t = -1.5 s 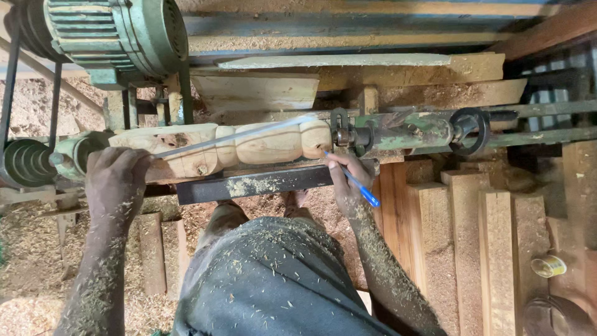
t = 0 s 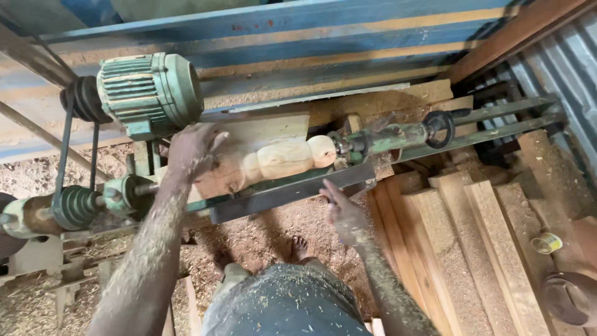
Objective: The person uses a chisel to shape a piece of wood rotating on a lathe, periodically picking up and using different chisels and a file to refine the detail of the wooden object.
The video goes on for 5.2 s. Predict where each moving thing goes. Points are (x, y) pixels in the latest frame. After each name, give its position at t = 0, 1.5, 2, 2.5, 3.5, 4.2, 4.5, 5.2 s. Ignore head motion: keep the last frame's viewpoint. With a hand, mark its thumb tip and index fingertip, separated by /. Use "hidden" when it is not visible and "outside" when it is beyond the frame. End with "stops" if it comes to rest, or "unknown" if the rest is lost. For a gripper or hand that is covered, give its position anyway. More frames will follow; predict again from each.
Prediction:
turned wooden workpiece: (250, 168) (267, 157) (271, 152) (258, 159) (269, 153) (263, 159) (265, 158) (274, 152)
blue pen: hidden (344, 162) (342, 159) (338, 163) (327, 163) (327, 163) (328, 166) (318, 164)
left hand: (225, 136)/(218, 130) (262, 149)/(236, 143) (268, 162)/(246, 153) (257, 130)/(238, 145) (262, 133)/(240, 142) (262, 127)/(244, 152) (258, 116)/(240, 141) (268, 139)/(244, 141)
right hand: (333, 203)/(331, 184) (345, 173)/(348, 162) (344, 172)/(347, 162) (339, 176)/(341, 165) (329, 175)/(331, 165) (329, 175)/(331, 165) (328, 177)/(330, 167) (320, 176)/(322, 166)

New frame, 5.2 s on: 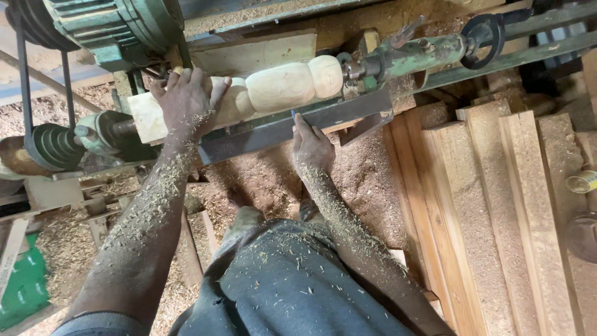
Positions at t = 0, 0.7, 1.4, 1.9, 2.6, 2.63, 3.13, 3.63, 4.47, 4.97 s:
turned wooden workpiece: (235, 99) (232, 101) (230, 110) (230, 110) (230, 110) (230, 110) (266, 111) (276, 111) hidden hidden
blue pen: (294, 113) (292, 118) (249, 192) (120, 279) hidden hidden hidden hidden (52, 280) (52, 280)
left hand: (225, 81)/(200, 85) (227, 112)/(202, 97) (10, 201)/(3, 192) outside (24, 265)/(38, 263) (24, 260)/(38, 257) (246, 69)/(235, 71) (271, 100)/(245, 84) (186, 260)/(180, 257) (61, 291)/(45, 298)
right hand: (296, 128)/(299, 115) (293, 130)/(297, 117) (224, 208)/(214, 196) (26, 313)/(19, 313) (191, 213)/(193, 208) (217, 198)/(220, 195) (384, 92)/(381, 63) (396, 84)/(385, 63) unknown

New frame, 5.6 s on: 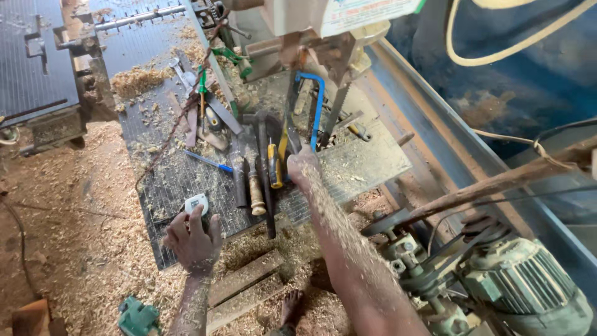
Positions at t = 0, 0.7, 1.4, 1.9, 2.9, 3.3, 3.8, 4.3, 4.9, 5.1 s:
dark-handled turning chisel: (294, 140) outside outside outside outside outside outside outside outside outside
left hand: (213, 218)/(198, 211) outside outside outside outside outside outside outside outside outside
right hand: (294, 159)/(299, 152) outside outside outside outside outside outside outside outside outside

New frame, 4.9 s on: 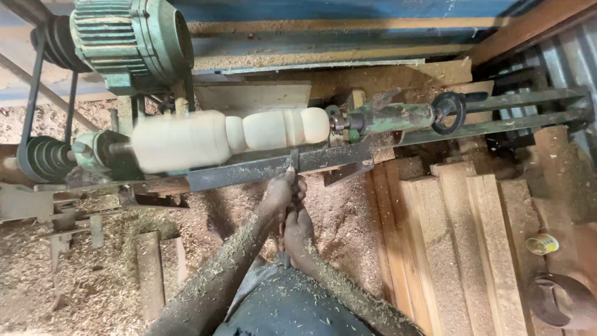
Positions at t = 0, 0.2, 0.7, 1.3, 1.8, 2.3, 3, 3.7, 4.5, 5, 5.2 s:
dark-handled turning chisel: (293, 196) (292, 198) (314, 199) (304, 202) (286, 199) (307, 206) (292, 201) (295, 199) (300, 195) (304, 197) (295, 202)
right hand: (291, 210)/(287, 211) (294, 210)/(286, 213) (316, 199)/(310, 203) (307, 204)/(301, 209) (289, 210)/(282, 212) (308, 207)/(301, 213) (292, 208)/(285, 215) (294, 200)/(286, 212) (303, 201)/(297, 205) (306, 204)/(300, 212) (294, 209)/(288, 214)

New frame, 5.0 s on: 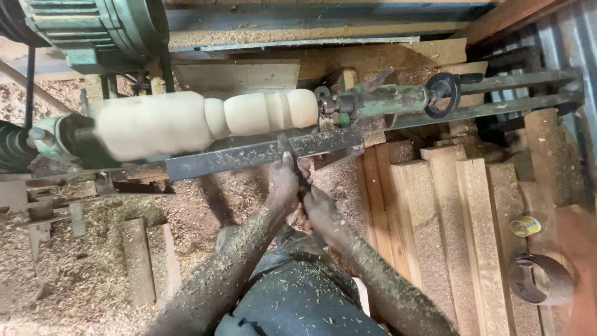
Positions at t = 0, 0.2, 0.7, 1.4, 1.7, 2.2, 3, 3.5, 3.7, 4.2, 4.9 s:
dark-handled turning chisel: (302, 186) (292, 191) (291, 190) (291, 186) (294, 185) (312, 183) (297, 180) (284, 184) (297, 186) (296, 185) (289, 182)
right hand: (304, 193)/(297, 201) (292, 198)/(285, 203) (290, 193)/(281, 202) (290, 190)/(281, 200) (293, 191)/(286, 195) (312, 180)/(308, 193) (302, 187)/(296, 200) (287, 192)/(280, 205) (301, 187)/(298, 198) (298, 186)/(293, 197) (294, 188)/(286, 201)

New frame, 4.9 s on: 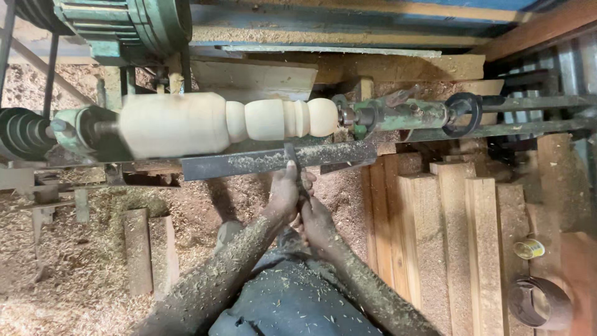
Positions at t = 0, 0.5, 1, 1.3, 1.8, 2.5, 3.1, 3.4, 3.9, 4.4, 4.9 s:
dark-handled turning chisel: (299, 193) (287, 203) (296, 198) (297, 197) (303, 195) (323, 192) (316, 194) (314, 195) (301, 194) (292, 196) (317, 194)
left hand: (289, 164)/(304, 173) (284, 160)/(295, 167) (296, 165)/(306, 175) (297, 163)/(306, 174) (298, 162)/(310, 175) (298, 159)/(317, 164) (293, 160)/(310, 170) (293, 159)/(312, 168) (295, 162)/(310, 178) (296, 164)/(310, 177) (295, 159)/(311, 168)
right hand: (304, 200)/(295, 212) (286, 198)/(279, 206) (296, 202)/(287, 205) (296, 198)/(286, 207) (305, 197)/(297, 206) (323, 188)/(319, 202) (315, 185)/(316, 208) (316, 186)/(310, 208) (305, 203)/(297, 205) (296, 198)/(284, 207) (332, 183)/(325, 190)

